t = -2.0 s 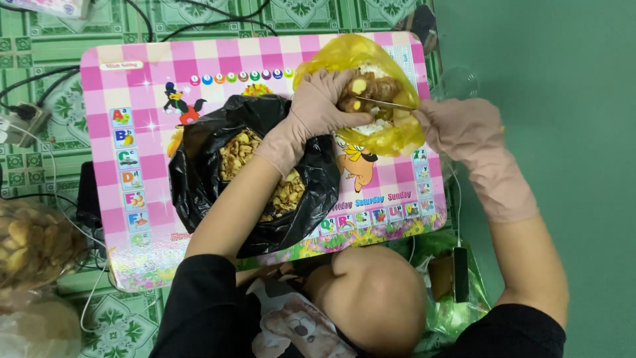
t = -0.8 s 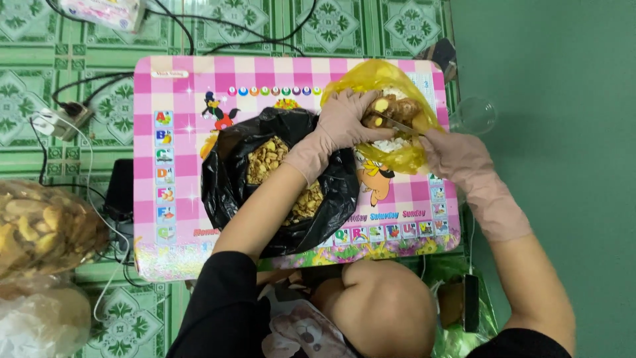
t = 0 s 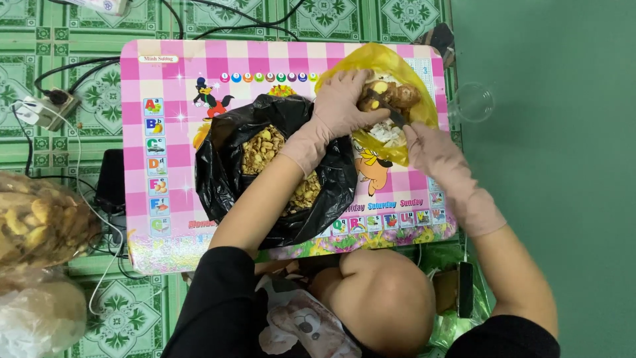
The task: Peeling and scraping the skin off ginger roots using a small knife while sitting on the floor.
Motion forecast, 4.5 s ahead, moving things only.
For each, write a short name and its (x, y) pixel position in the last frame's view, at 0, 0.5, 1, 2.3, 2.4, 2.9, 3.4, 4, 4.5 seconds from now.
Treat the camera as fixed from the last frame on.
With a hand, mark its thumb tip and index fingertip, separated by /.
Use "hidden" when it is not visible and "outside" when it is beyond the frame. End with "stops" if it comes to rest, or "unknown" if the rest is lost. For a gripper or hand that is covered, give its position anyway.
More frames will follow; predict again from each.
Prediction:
small knife with yellow handle: (397, 118) (391, 117) (391, 118) (393, 121) (391, 118) (388, 116) (386, 109) (394, 106) (409, 101)
left hand: (389, 116)/(368, 75) (374, 108)/(365, 99) (367, 102)/(368, 96) (367, 105)/(364, 95) (364, 105)/(364, 97) (360, 100)/(363, 95) (365, 101)/(362, 89) (369, 91)/(357, 98) (369, 98)/(362, 102)
right hand: (409, 134)/(407, 144) (396, 133)/(403, 146) (405, 134)/(406, 141) (407, 143)/(415, 156) (402, 137)/(405, 153) (389, 134)/(395, 145) (393, 134)/(390, 144) (406, 128)/(412, 140) (413, 124)/(414, 129)

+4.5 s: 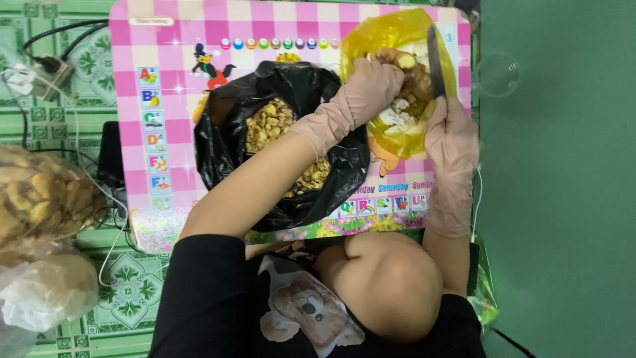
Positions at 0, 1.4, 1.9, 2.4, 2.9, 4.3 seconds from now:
small knife with yellow handle: (437, 75) (430, 91) (425, 94) (405, 112) (413, 112) (400, 95)
small cut ginger piece: hidden (385, 86) (311, 153) hidden hidden hidden
left hand: (390, 69)/(381, 74) (376, 91)/(398, 60) (309, 167)/(333, 149) (331, 128)/(327, 124) (383, 76)/(386, 60) (382, 63)/(386, 61)
right hand: (439, 102)/(439, 109) (436, 120)/(435, 125) (430, 122)/(429, 131) (417, 137)/(420, 143) (425, 139)/(427, 143) (399, 116)/(408, 119)

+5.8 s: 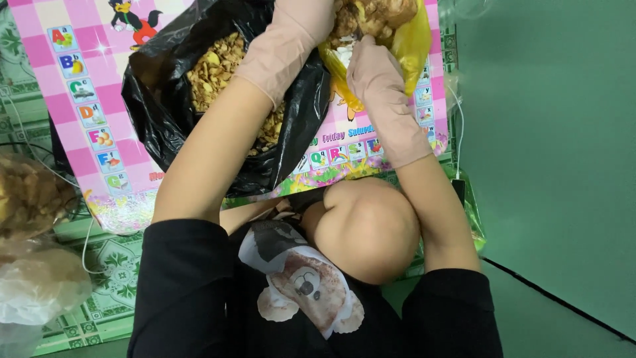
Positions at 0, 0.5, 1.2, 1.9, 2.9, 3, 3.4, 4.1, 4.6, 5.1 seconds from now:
small knife with yellow handle: (358, 34) (370, 42) (372, 36) (365, 35) (365, 41) stops
large knobby ginger root: (376, 14) (383, 15) (385, 5) outside (388, 0) (388, 1) (381, 5) outside (385, 1) outside
left hand: (341, 33)/(342, 29) outside (351, 8)/outside outside outside outside outside outside (342, 12)/outside (328, 25)/outside
right hand: (366, 57)/(368, 54) (369, 55)/(376, 61) (379, 57)/(386, 70) (367, 63)/(378, 59) (375, 80)/(381, 74) (377, 79)/(381, 74) (374, 72)/(380, 76) (372, 62)/(380, 65) (371, 63)/(374, 61) (371, 65)/(376, 71)

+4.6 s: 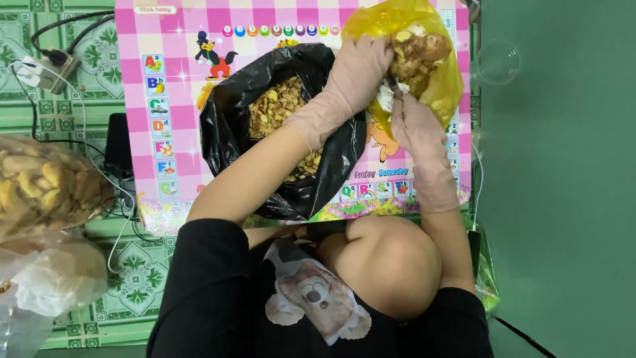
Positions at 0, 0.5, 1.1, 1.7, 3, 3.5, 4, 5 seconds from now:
small knife with yellow handle: (394, 86) (396, 86) (392, 89) (411, 97) (421, 103) (430, 102) (430, 103) (416, 98)
large knobby ginger root: (417, 56) (411, 54) (411, 54) (418, 54) (427, 51) (428, 49) (428, 49) (417, 57)
small cut ginger piece: hidden (376, 63) (270, 140) hidden hidden hidden hidden hidden
left hand: (379, 60)/(382, 46) (366, 69)/(370, 49) (264, 135)/(262, 130) (382, 57)/(379, 44) (398, 57)/(390, 57) (401, 82)/(411, 77) (382, 79)/(386, 77) (387, 62)/(383, 56)
right hand: (399, 105)/(402, 103) (399, 106)/(402, 112) (394, 107)/(398, 115) (423, 132)/(428, 124) (433, 138)/(432, 133) (435, 136)/(436, 132) (436, 136)/(435, 131) (425, 131)/(427, 122)

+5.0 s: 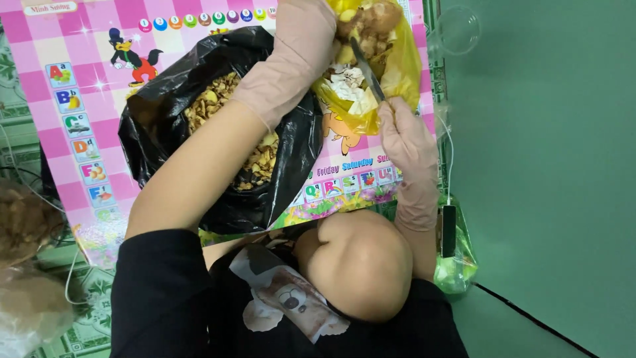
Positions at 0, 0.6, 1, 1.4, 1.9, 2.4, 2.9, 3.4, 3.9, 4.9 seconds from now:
small knife with yellow handle: (371, 78) (365, 58) (376, 53) (352, 52) (347, 47) (349, 51) (355, 51) (350, 53) (366, 72) (407, 96)
large knobby ginger root: (368, 28) (368, 39) (363, 36) (367, 33) (368, 31) (370, 35) (374, 36) (373, 23) (383, 39) (397, 40)
thick cut ginger chunk: hidden hidden hidden hidden hidden hidden hidden hidden (306, 43) (200, 113)
left hand: (333, 38)/(327, 33) (332, 63)/(320, 41) (334, 52)/(319, 46) (332, 61)/(316, 47) (332, 54)/(322, 47) (333, 50)/(322, 51) (330, 49)/(322, 44) (326, 38)/(318, 33) (309, 74)/(312, 37) (374, 38)/(373, 30)
right hand: (385, 114)/(387, 103) (381, 103)/(377, 99) (386, 94)/(384, 95) (373, 88)/(369, 91) (359, 92)/(365, 83) (360, 95)/(362, 82) (357, 83)/(365, 68) (356, 82)/(359, 66) (382, 112)/(385, 105) (426, 128)/(427, 127)

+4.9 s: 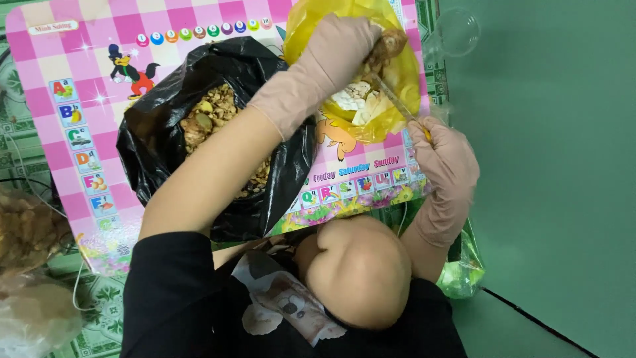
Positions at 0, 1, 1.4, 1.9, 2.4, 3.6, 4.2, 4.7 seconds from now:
small knife with yellow handle: (395, 99) (407, 97) (397, 88) (400, 87) (406, 87) (400, 82) (371, 79) (388, 77)
large knobby ginger root: (384, 48) (367, 67) (362, 64) (365, 64) (361, 63) (356, 60) (355, 57) (360, 61)
left hand: (361, 46)/(360, 39) (343, 76)/(349, 63) (335, 58)/(349, 46) (345, 67)/(348, 43) (340, 64)/(350, 47) (345, 68)/(349, 42) (349, 76)/(341, 46) (343, 90)/(349, 49)
right hand: (414, 129)/(415, 129) (417, 124)/(421, 113) (412, 121)/(415, 116) (415, 120)/(420, 110) (419, 119)/(425, 105) (412, 116)/(413, 109) (378, 125)/(392, 83) (381, 121)/(395, 81)

